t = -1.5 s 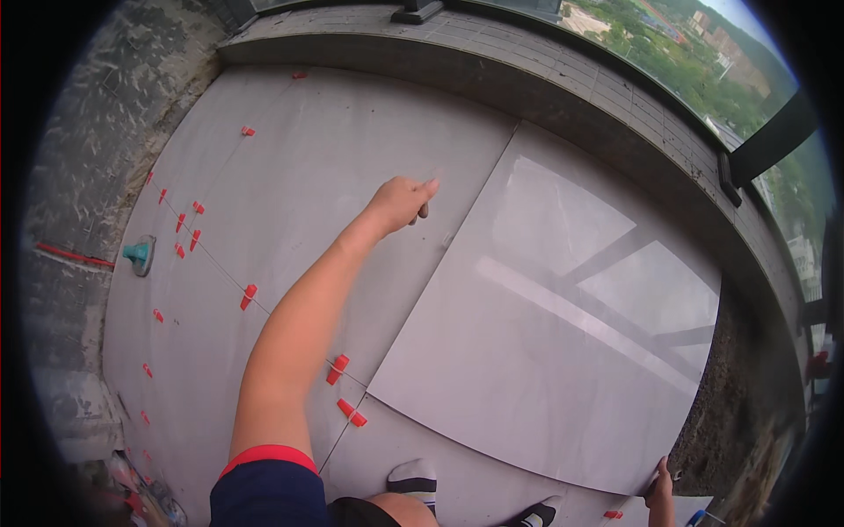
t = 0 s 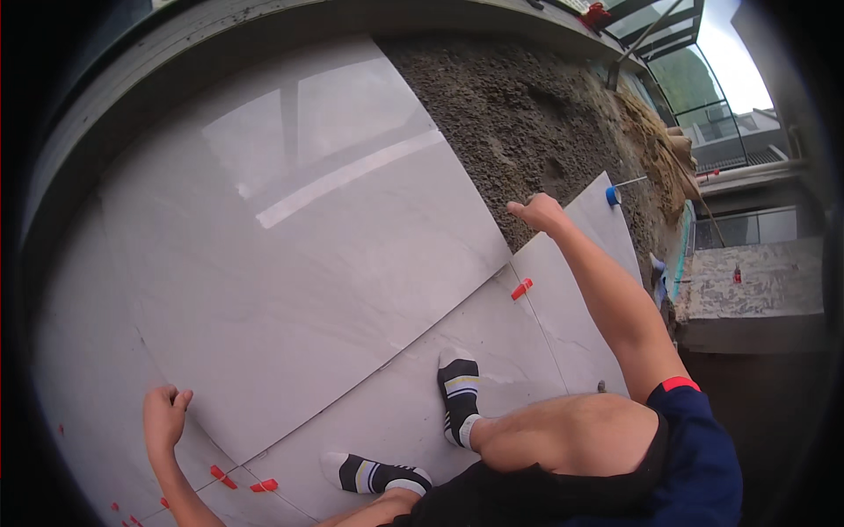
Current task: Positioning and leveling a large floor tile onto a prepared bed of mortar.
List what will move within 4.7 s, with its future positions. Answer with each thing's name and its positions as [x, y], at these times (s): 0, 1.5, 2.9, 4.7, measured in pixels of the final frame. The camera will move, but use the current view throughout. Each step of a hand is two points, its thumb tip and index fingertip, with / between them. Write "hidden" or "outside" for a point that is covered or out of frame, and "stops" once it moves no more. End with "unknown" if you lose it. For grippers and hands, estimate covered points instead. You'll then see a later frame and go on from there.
left hand: [187, 394]/[176, 409] [490, 239]/[468, 228] [409, 486]/[404, 474] [283, 370]/[248, 355]
right hand: [509, 206]/[531, 219] [596, 434]/[598, 425] [504, 238]/[486, 225] [615, 424]/[619, 436]

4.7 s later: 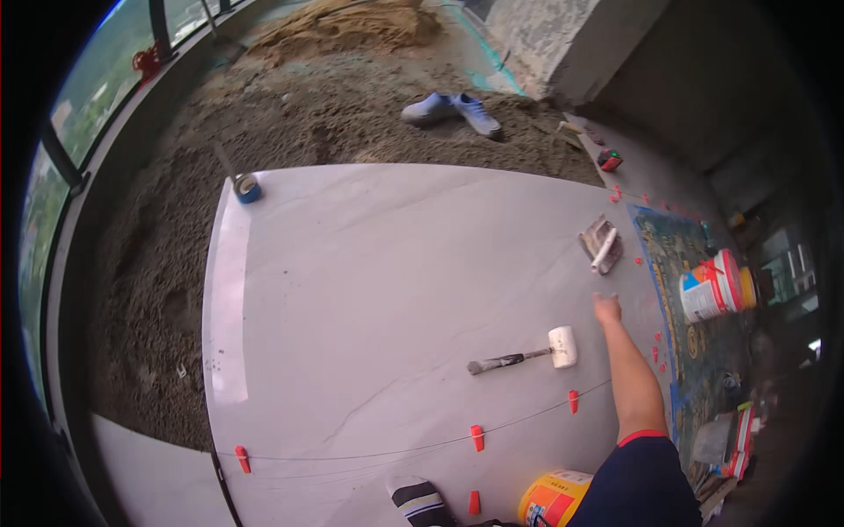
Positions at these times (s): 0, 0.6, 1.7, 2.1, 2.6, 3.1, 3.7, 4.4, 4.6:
red tile-beating paddle with white handle: [601, 245] [593, 245] [207, 478] [123, 497] [125, 500] [169, 520] hidden outside hidden
right hand: [596, 295]/[618, 295] [582, 264]/[581, 274] [98, 405]/[127, 395] [142, 522]/[155, 518] unknown

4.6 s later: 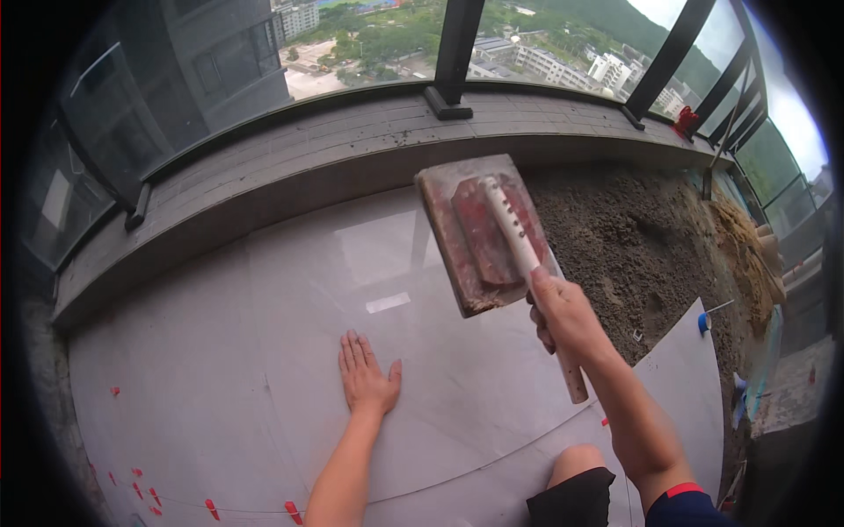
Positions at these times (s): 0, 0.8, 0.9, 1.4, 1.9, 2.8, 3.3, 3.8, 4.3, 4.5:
red tile-beating paddle with white handle: [491, 240] [415, 130] [392, 262] [350, 204] [409, 144] [514, 341] [507, 324] [534, 373] [529, 345] [536, 297]
right hand: [541, 271]/[540, 308] [456, 196]/[453, 232] [412, 274]/[428, 298] [384, 248]/[395, 271] [458, 214]/[456, 244] [530, 365]/[517, 402] [516, 338]/[504, 375] [552, 395]/[548, 419] [548, 367]/[539, 386] [571, 383]/[559, 388]

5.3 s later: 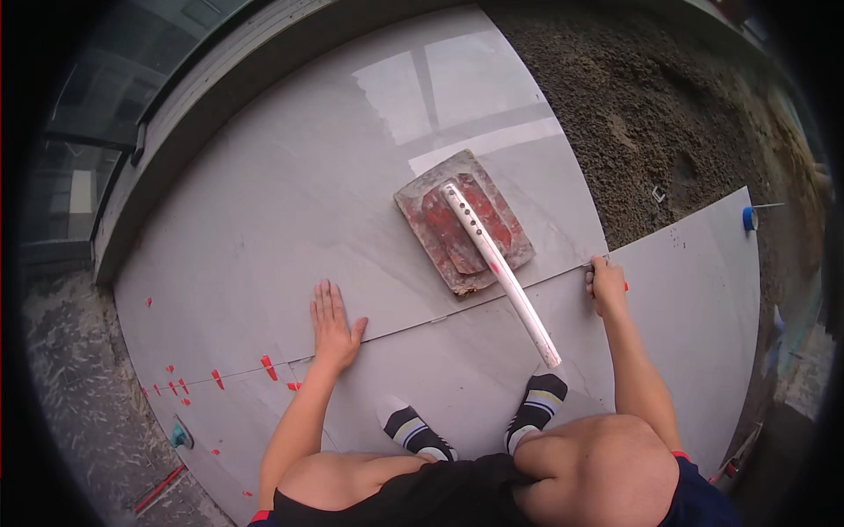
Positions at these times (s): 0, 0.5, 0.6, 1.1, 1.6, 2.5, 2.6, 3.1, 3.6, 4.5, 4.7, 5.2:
red tile-beating paddle with white handle: [466, 224] [466, 224] [466, 224] [462, 198] [360, 220] [252, 33] outside [240, 46] [292, 168] [281, 139] [318, 208] [278, 110]
left hand: [362, 318]/[330, 286] [439, 334]/[430, 312] [458, 331]/[455, 319] [355, 278]/[339, 269] [327, 284]/[299, 278] [332, 296]/[305, 286] [333, 297]/[306, 287] [334, 300]/[303, 290] [302, 263]/[268, 275] [305, 265]/[269, 277] [301, 266]/[265, 276] [321, 288]/[287, 282]
right hand: [592, 255]/[586, 271] [578, 263]/[573, 294] [556, 272]/[550, 304] [519, 194]/[543, 224] [379, 206]/[414, 229] [306, 17]/[344, 66] [326, 8]/[351, 57] [280, 45]/[316, 85] [292, 151]/[319, 173] [293, 160]/[331, 185] [329, 208]/[366, 231] [342, 101]/[404, 157]

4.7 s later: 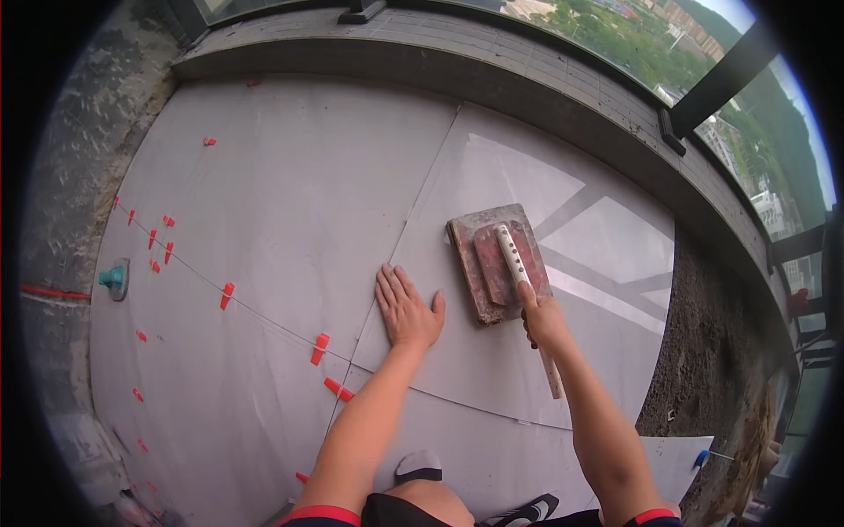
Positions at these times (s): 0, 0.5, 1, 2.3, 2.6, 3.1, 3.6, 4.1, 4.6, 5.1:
red tile-beating paddle with white handle: [498, 265] [658, 254] [651, 287] [653, 345] [614, 363] [742, 264] [641, 302] [641, 277] [680, 254] [733, 271]
left hand: [438, 293]/[394, 268] [436, 323]/[410, 291] [430, 330]/[410, 298] [479, 356]/[483, 332] [460, 346]/[463, 319] [453, 360]/[460, 329] [472, 344]/[477, 311] stops
right hand: [524, 283]/[526, 321] [708, 328]/[672, 352] [692, 358]/[665, 387] [649, 392]/[620, 410] [611, 394]/[593, 416] [718, 339]/[690, 352] [657, 318]/[638, 347] [651, 292]/[633, 317] [681, 275]/[666, 296] [725, 329]/[700, 343]

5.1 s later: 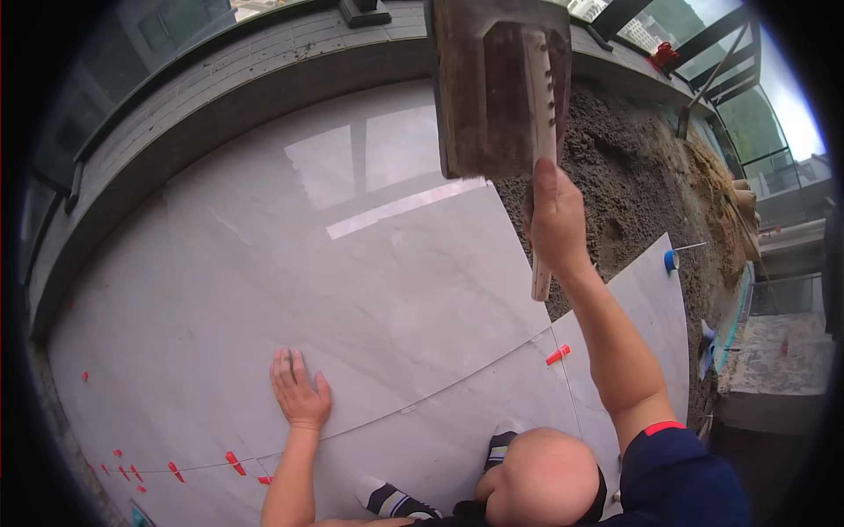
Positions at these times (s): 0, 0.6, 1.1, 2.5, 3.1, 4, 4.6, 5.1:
red tile-beating paddle with white handle: [504, 90] [480, 271] [507, 226] [417, 313] [332, 330] [215, 337] [212, 279] [277, 339]
left hand: [317, 377]/[295, 353] [307, 378]/[289, 355] [313, 384]/[293, 362] [419, 397]/[420, 390] [350, 435]/[299, 424] [354, 431]/[302, 431] unknown
right hand: [546, 167]/[530, 204] [512, 334]/[512, 347] [566, 326]/[545, 343] [467, 314]/[493, 339] [375, 322]/[412, 328] [292, 378]/[350, 382] [291, 348]/[346, 365] [310, 335]/[346, 357]

